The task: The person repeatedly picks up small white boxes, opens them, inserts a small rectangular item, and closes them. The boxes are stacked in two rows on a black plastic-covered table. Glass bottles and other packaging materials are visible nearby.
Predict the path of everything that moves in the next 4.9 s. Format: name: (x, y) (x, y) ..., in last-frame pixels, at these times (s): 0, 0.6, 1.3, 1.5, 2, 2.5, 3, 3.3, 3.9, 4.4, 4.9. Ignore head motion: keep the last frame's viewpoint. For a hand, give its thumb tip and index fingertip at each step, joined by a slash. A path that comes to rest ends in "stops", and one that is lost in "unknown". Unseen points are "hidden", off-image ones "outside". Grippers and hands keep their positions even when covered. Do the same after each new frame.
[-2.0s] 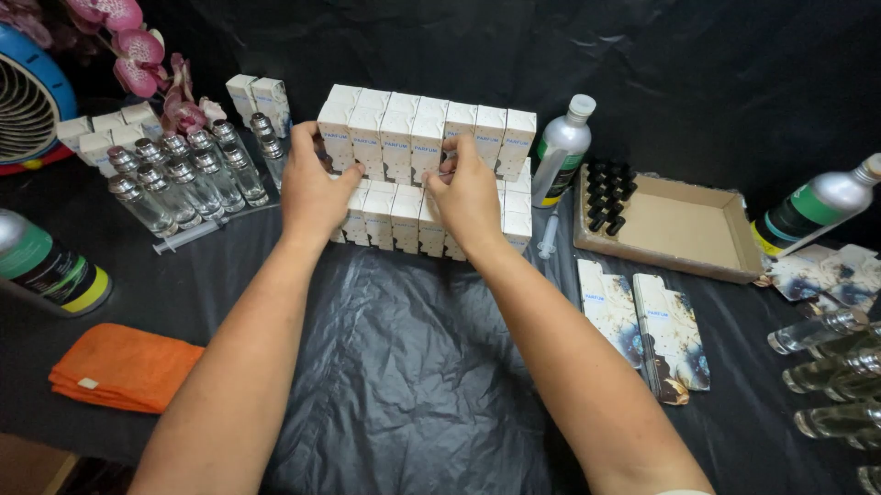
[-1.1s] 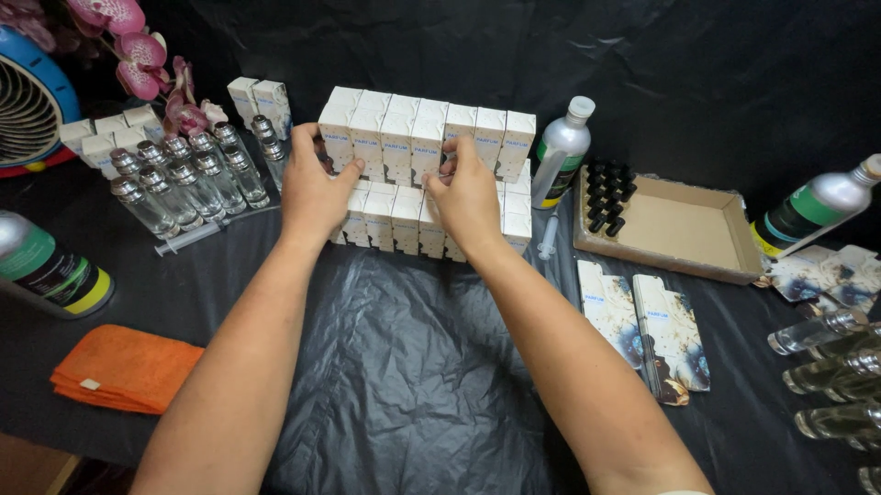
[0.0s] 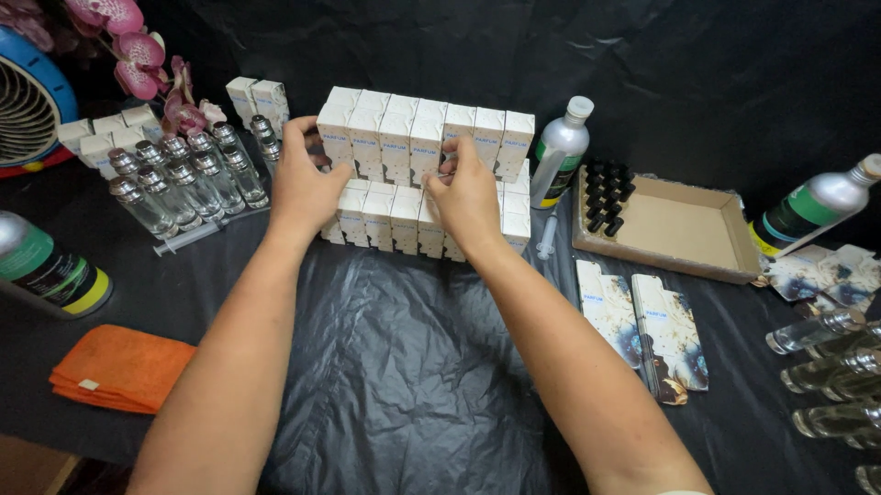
left hand: (343, 169)/(317, 123) (340, 173)/(324, 135) (332, 172)/(314, 133) (335, 179)/(323, 148) (338, 176)/(330, 154) (378, 195)/(377, 188) (392, 205)/(392, 197) (391, 203)/(392, 197) (393, 207)/(394, 201) (424, 213)/(419, 199) (430, 212)/(420, 202)
right hand: (430, 178)/(445, 149) (432, 177)/(446, 150) (463, 187)/(472, 162) (485, 195)/(495, 172) (551, 222)/(561, 205) (582, 239)/(594, 225) (591, 250)/(602, 236) (590, 250)/(602, 235) (593, 250)/(602, 236) (590, 255)/(597, 244) (590, 255)/(597, 245)

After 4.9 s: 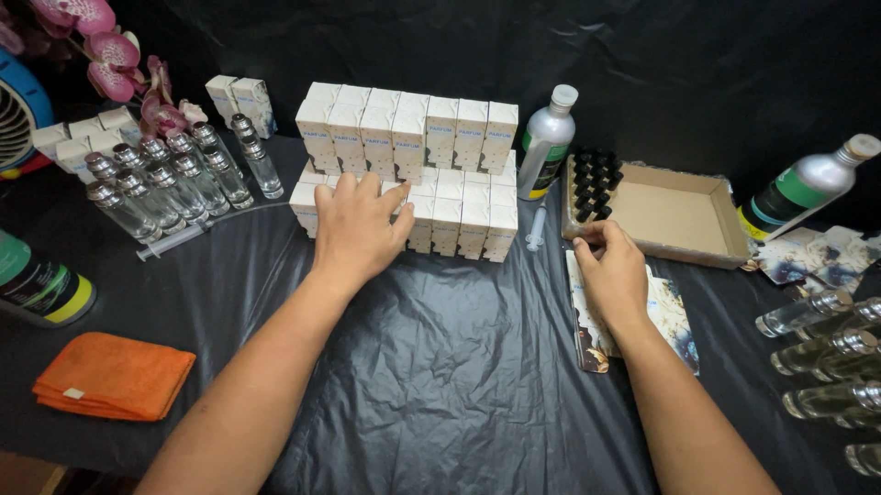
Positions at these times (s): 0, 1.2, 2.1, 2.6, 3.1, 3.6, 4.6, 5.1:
white patterned perfume carton: (669, 319) (669, 319) (653, 320) (590, 288) (457, 262) (480, 278) (468, 253) (466, 248)
left hand: (413, 206)/(403, 196) (443, 256)/(436, 251) (444, 303)/(431, 307) (460, 303)/(463, 297) (428, 257)/(430, 233) (480, 322)/(483, 294) (458, 288)/(457, 289) (453, 280)/(453, 284)
right hand: (578, 245)/(584, 234) (586, 249)/(596, 235) (647, 297)/(673, 258) (602, 266)/(605, 258) (470, 247)/(475, 242) (468, 240)/(485, 238) (464, 250)/(469, 241) (460, 268)/(463, 254)

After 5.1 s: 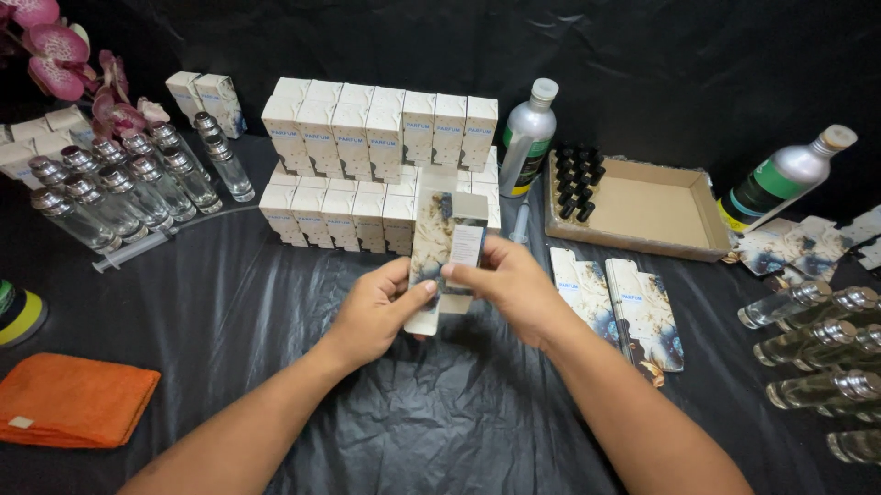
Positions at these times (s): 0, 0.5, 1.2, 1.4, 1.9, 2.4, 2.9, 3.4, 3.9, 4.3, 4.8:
white patterned perfume carton: (446, 252) (447, 253) (453, 259) (451, 256) (451, 258) (457, 260) (463, 244) (446, 263) (438, 277) (445, 296) (448, 312)
left hand: (435, 284)/(435, 287) (437, 284)/(443, 287) (441, 283)/(451, 287) (431, 271)/(445, 278) (434, 273)/(443, 286) (439, 277)/(448, 293) (441, 298)/(428, 259) (395, 262)/(408, 249) (405, 274)/(404, 219) (437, 318)/(433, 246) (442, 329)/(441, 267)
right hand: (441, 271)/(445, 257) (428, 281)/(431, 264) (452, 244)/(454, 238) (430, 268)/(436, 258) (427, 274)/(433, 265) (447, 251)/(448, 243) (485, 212)/(485, 212) (457, 270)/(465, 210) (445, 308)/(442, 244) (446, 301)/(450, 256) (457, 269)/(467, 216)

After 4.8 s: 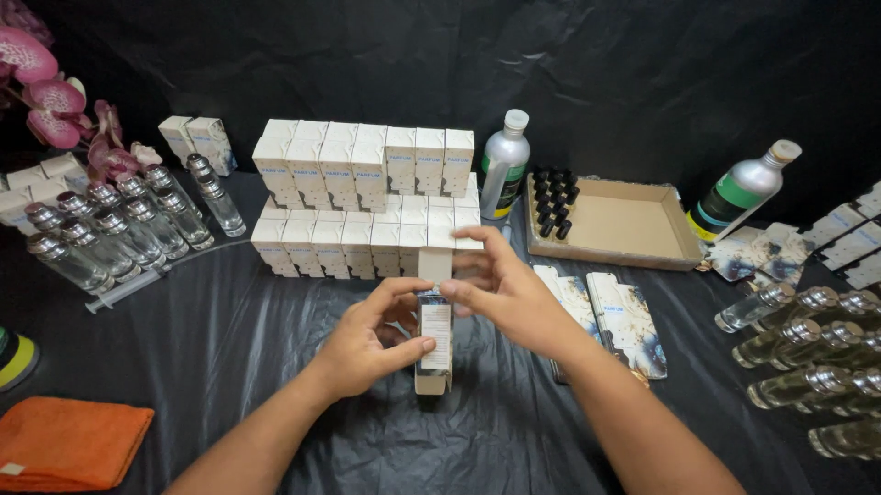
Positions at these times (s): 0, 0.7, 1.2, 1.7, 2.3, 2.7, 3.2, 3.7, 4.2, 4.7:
white patterned perfume carton: (435, 330) (442, 346) stops
left hand: (432, 348)/(428, 288) (440, 356)/(443, 299) stops
right hand: (442, 288)/(449, 238) (436, 278)/(437, 265) (457, 272)/(442, 258) (446, 271)/(440, 258) (447, 272)/(442, 259) (443, 273)/(440, 259) (438, 272)/(441, 258) (440, 271)/(441, 258) (440, 275)/(442, 260) (447, 272)/(443, 260)

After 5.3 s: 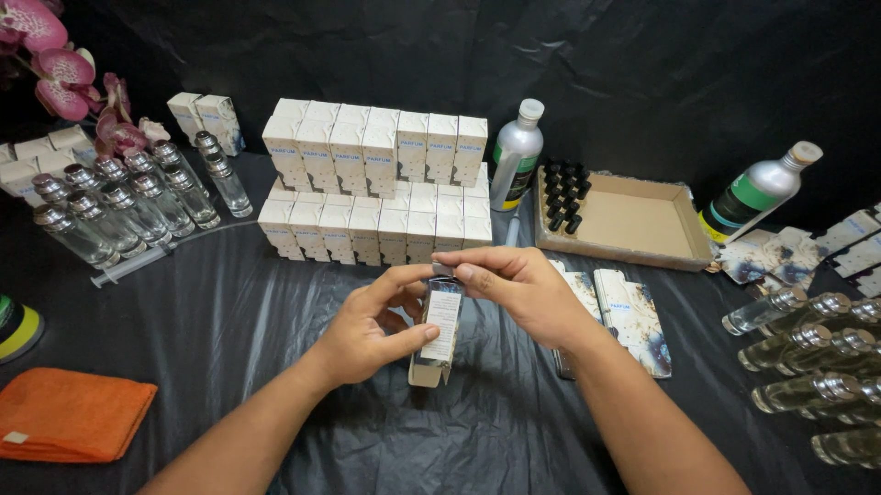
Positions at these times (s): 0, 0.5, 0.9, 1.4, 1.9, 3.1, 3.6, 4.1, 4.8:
white patterned perfume carton: (438, 326) (437, 325) (434, 323) (421, 286) (447, 269) (448, 326) stops
left hand: (434, 333)/(436, 273) (434, 330)/(431, 271) (431, 326)/(422, 258) (413, 289)/(399, 240) (440, 327)/(417, 265) (444, 333)/(450, 286) stops
right hand: (456, 267)/(439, 251) (455, 275)/(438, 258) (447, 291)/(434, 270) (426, 328)/(429, 255) (454, 268)/(487, 194) (444, 263)/(444, 246) stops

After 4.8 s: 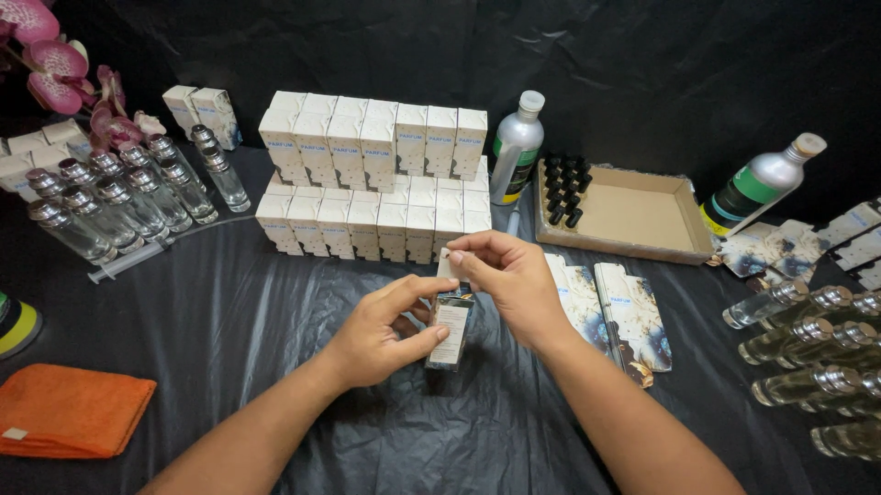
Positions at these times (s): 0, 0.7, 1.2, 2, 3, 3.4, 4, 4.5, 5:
white patterned perfume carton: (449, 323) (452, 328) (447, 324) (442, 321) (435, 289) (438, 287) (435, 285) (426, 274) (428, 289)
small black-capped perfume bottle: hidden hidden hidden hidden hidden hidden (585, 191) (573, 151) (441, 242)
left hand: (443, 331)/(451, 284) (447, 337)/(455, 290) (442, 330)/(450, 282) (438, 324)/(446, 275) (427, 306)/(412, 230) (430, 316)/(415, 232) (427, 312)/(413, 234) (413, 292)/(398, 223) (419, 305)/(409, 236)
right hand: (448, 257)/(447, 244) (439, 262)/(446, 249) (446, 258)/(444, 246) (464, 253)/(448, 238) (454, 257)/(450, 213) (591, 168)/(595, 153) (585, 187)/(588, 173) (591, 138)/(600, 119) (456, 227)/(455, 202)

